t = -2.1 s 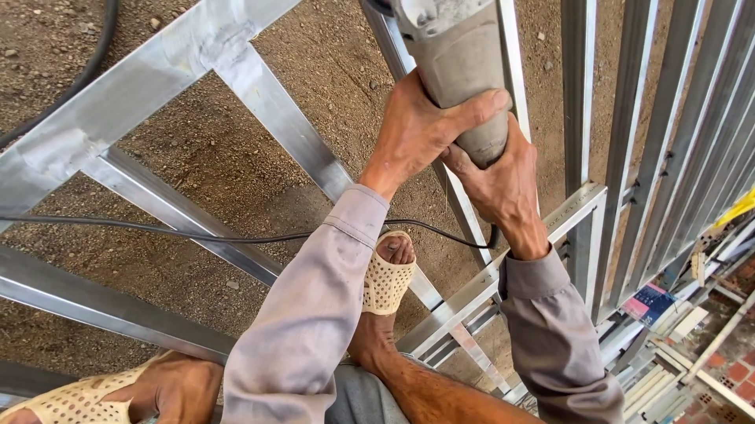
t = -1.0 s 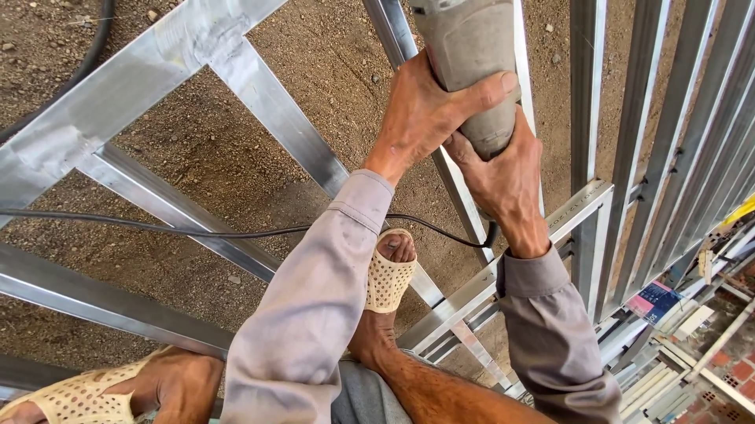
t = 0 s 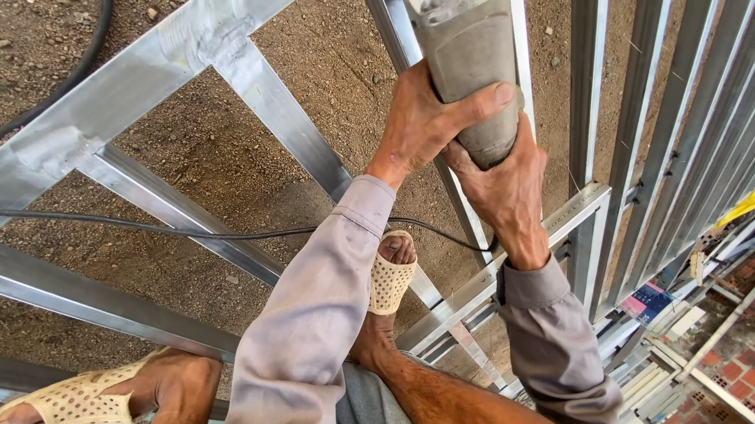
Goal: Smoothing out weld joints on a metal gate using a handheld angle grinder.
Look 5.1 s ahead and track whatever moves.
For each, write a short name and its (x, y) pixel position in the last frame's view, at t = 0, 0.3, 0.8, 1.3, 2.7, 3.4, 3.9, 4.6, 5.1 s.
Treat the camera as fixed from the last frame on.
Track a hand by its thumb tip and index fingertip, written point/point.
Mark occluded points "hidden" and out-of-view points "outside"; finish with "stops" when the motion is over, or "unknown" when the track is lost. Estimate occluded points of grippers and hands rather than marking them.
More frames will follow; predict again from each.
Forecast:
grey corded angle grinder: (470, 59) (471, 61) (472, 62) (474, 57) (475, 40) (476, 51) (473, 55) (477, 61) (476, 61)
left hand: (508, 96)/(491, 74) (507, 95)/(488, 76) (507, 95)/(490, 73) (510, 93)/(488, 77) (510, 72)/(485, 65) (513, 81)/(492, 69) (510, 87)/(503, 72) (513, 95)/(507, 79) (511, 100)/(508, 77)
right hand: (443, 143)/(495, 114) (443, 146)/(499, 114) (445, 144)/(500, 117) (445, 139)/(494, 114) (449, 130)/(496, 108) (448, 141)/(504, 119) (451, 144)/(512, 120) (455, 147)/(520, 127) (453, 146)/(521, 120)

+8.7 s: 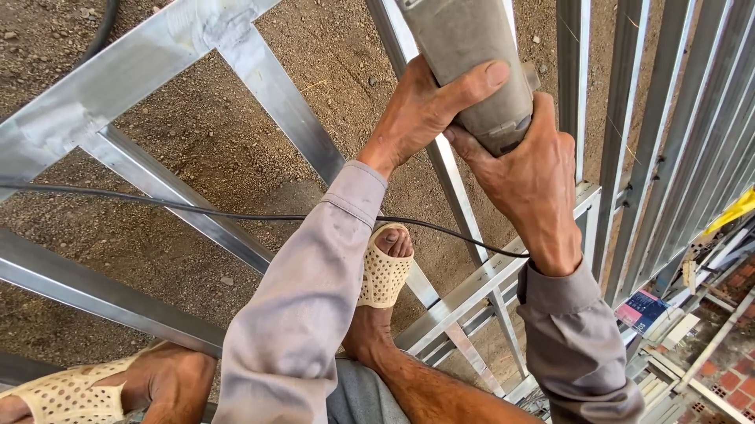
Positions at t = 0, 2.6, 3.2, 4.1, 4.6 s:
grey corded angle grinder: (467, 45) outside (605, 27) (520, 12) outside
right hand: (449, 129)/(514, 104) outside/(712, 138) (527, 166)/(513, 180) (483, 110)/(505, 139) (505, 97)/(520, 105)

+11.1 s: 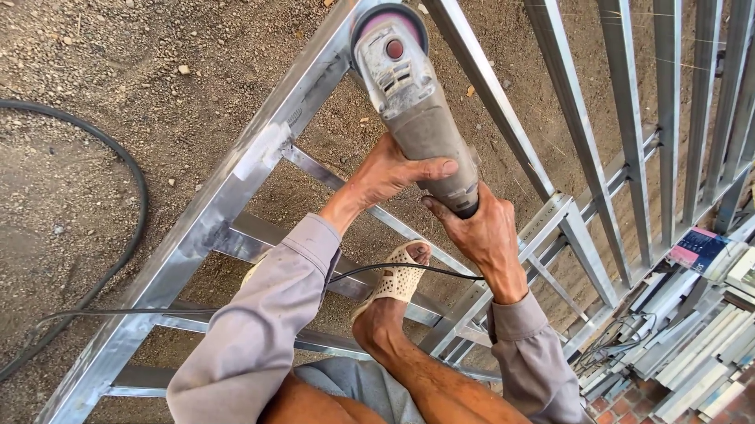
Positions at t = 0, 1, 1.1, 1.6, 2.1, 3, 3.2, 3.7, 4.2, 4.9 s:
left hand: (461, 177)/(449, 129) (461, 184)/(444, 133) (457, 185)/(444, 136) (461, 180)/(451, 139) (458, 169)/(455, 141) stops
right hand: (425, 200)/(457, 199) (426, 205)/(459, 205) (426, 207)/(460, 209) (428, 210)/(461, 223) (417, 208)/(458, 220) stops

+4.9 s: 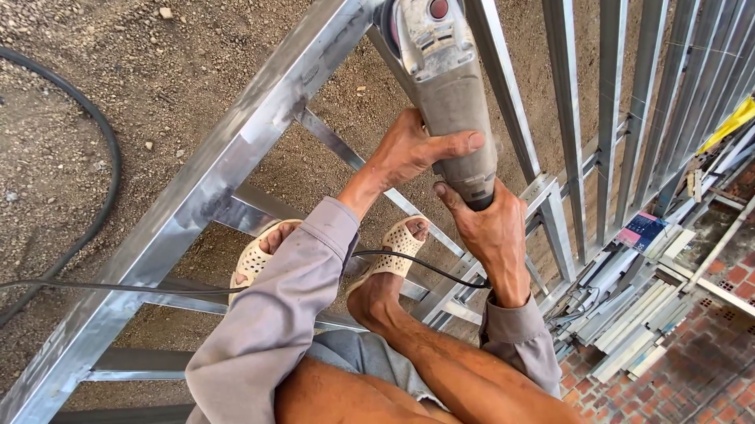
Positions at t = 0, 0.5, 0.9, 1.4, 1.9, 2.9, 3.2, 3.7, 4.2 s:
grey corded angle grinder: (449, 91) (444, 87) (445, 88) (448, 88) (423, 94) (555, 117) (529, 28) outside outside
left hand: (485, 148)/(476, 117) (483, 146)/(474, 116) (478, 149)/(473, 118) (481, 148)/(474, 115) (466, 149)/(454, 117) (604, 168)/(557, 136) (609, 74)/(565, 65) (625, 12)/(586, 2) outside
right hand: (431, 185)/(465, 201) (428, 185)/(463, 199) (427, 184)/(461, 199) (429, 183)/(464, 198) (416, 190)/(452, 202) (516, 229)/(534, 227) (510, 163)/(518, 164) (523, 102)/(540, 98) (517, 89)/(543, 61)

